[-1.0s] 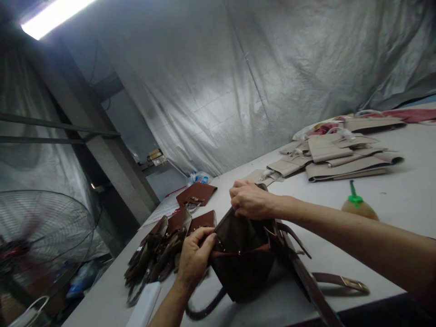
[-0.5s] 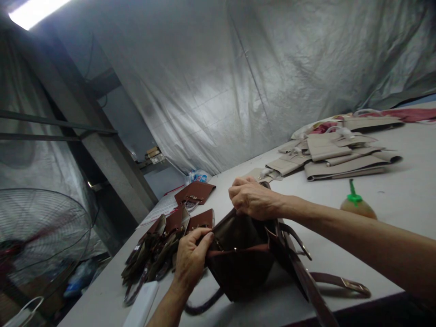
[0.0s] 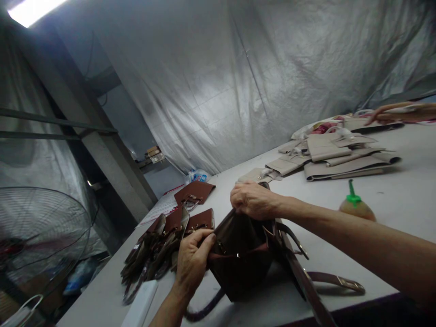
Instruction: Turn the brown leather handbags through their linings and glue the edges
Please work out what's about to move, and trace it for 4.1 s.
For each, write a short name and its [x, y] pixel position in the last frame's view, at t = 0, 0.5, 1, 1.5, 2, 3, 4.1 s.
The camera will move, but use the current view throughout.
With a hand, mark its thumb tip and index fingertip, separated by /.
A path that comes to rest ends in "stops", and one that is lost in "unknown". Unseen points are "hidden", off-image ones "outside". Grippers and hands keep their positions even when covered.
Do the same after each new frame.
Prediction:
brown leather handbag: [245, 254] [244, 250] [251, 248] [250, 245] [250, 245] [252, 247] [262, 249]
left hand: [215, 236]/[218, 236] [226, 222]/[223, 217] [234, 217]/[232, 225] [235, 217]/[232, 225] [232, 212]/[230, 219] [245, 199]/[244, 202] [217, 219]/[213, 216]
right hand: [239, 209]/[240, 212] [242, 208]/[240, 213] [255, 208]/[257, 210] [259, 194]/[257, 195] [257, 191]/[255, 193] [260, 194]/[255, 194] [267, 218]/[257, 195]

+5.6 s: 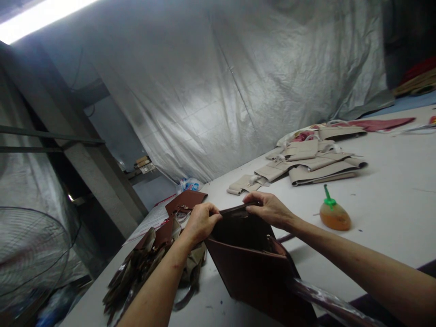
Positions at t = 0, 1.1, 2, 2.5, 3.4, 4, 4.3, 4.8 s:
brown leather handbag: [252, 259] [247, 261] [250, 257] [251, 260] [242, 267] stops
left hand: [220, 216]/[220, 217] [212, 228]/[207, 211] [204, 244]/[214, 226] [207, 215]/[209, 211] [206, 235]/[212, 229] [204, 237]/[210, 233] stops
right hand: [248, 208]/[245, 204] [227, 213]/[226, 214] [240, 210]/[242, 214] [238, 212]/[240, 215] [215, 219]/[211, 222] [213, 220]/[212, 225] [211, 221]/[212, 227] [209, 218]/[211, 225]

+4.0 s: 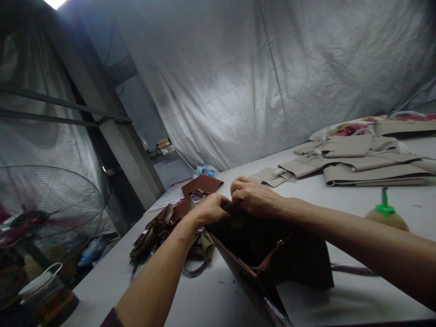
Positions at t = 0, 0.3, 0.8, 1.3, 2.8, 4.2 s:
left hand: [227, 218]/[232, 216] [227, 218]/[233, 216] [230, 219]/[232, 217] [229, 217]/[236, 213] [219, 226]/[218, 223] [231, 204]/[230, 208]
right hand: [238, 204]/[236, 209] [235, 204]/[236, 211] [233, 202]/[236, 208] [242, 197]/[240, 193] [237, 205]/[234, 212] [251, 206]/[256, 208]

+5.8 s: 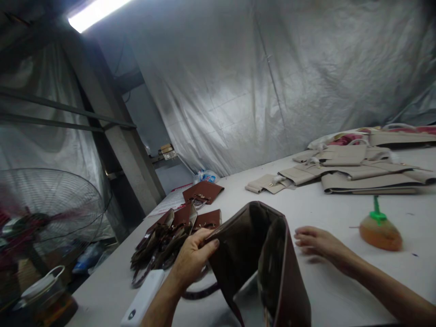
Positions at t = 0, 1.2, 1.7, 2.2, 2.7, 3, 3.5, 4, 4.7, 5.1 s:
brown leather handbag: [262, 263] [269, 280] [271, 280] [268, 280] [269, 272] [269, 271] [271, 272] [267, 271] stops
left hand: [219, 238]/[224, 235] [228, 240]/[229, 233] [229, 241]/[230, 233] [229, 237]/[232, 232] [225, 231]/[226, 239] [226, 235]/[227, 243] [229, 236]/[230, 247] [240, 239]/[236, 239] [242, 228]/[247, 221] [247, 230]/[250, 223]

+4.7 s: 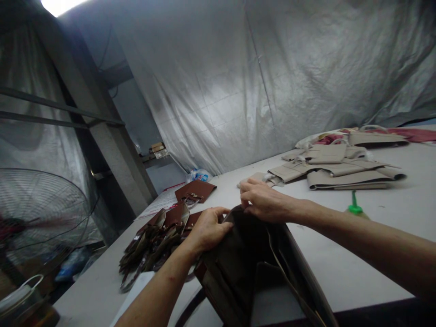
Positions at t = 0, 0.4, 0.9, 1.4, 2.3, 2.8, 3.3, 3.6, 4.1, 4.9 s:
brown leather handbag: [255, 265] [255, 264] [253, 257] [270, 261] stops
left hand: [233, 226]/[238, 218] [238, 228]/[240, 220] [228, 210]/[230, 213] [217, 216]/[219, 213] [217, 218]/[221, 214] [223, 217]/[224, 215] [223, 218]/[224, 216] [224, 220]/[225, 218] [226, 221]/[231, 214] [228, 221]/[231, 214]
right hand: [248, 209]/[247, 211] [249, 205]/[250, 208] [243, 206]/[239, 204] [237, 211]/[236, 209] [246, 206]/[237, 206] [237, 213]/[240, 214] [240, 209]/[240, 216] [239, 208]/[241, 215] [238, 208]/[239, 214] [237, 210]/[236, 215]

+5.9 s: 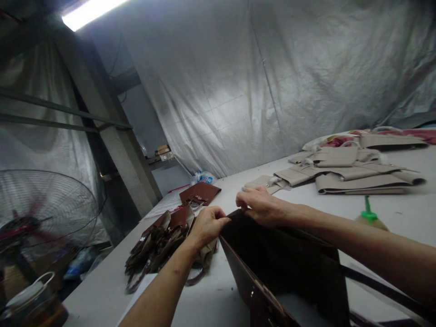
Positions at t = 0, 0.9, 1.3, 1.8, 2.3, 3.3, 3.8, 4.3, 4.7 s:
brown leather handbag: [278, 271] [262, 268] [273, 267] [272, 268] [266, 264] [266, 263] [271, 265] [273, 266] [276, 267]
left hand: [229, 221]/[227, 222] [212, 227]/[212, 228] [236, 231]/[248, 215] [244, 224]/[245, 225] [238, 213]/[236, 218] [239, 226]/[231, 208] [230, 231]/[232, 224] [233, 218]/[232, 223] [233, 217]/[233, 223]
right hand: [250, 211]/[242, 210] [266, 205]/[265, 202] [295, 228]/[282, 221] [292, 231]/[288, 228] [281, 212]/[279, 215] [249, 212]/[251, 214] [250, 211]/[245, 212] [240, 211]/[239, 214] [240, 213]/[238, 218]

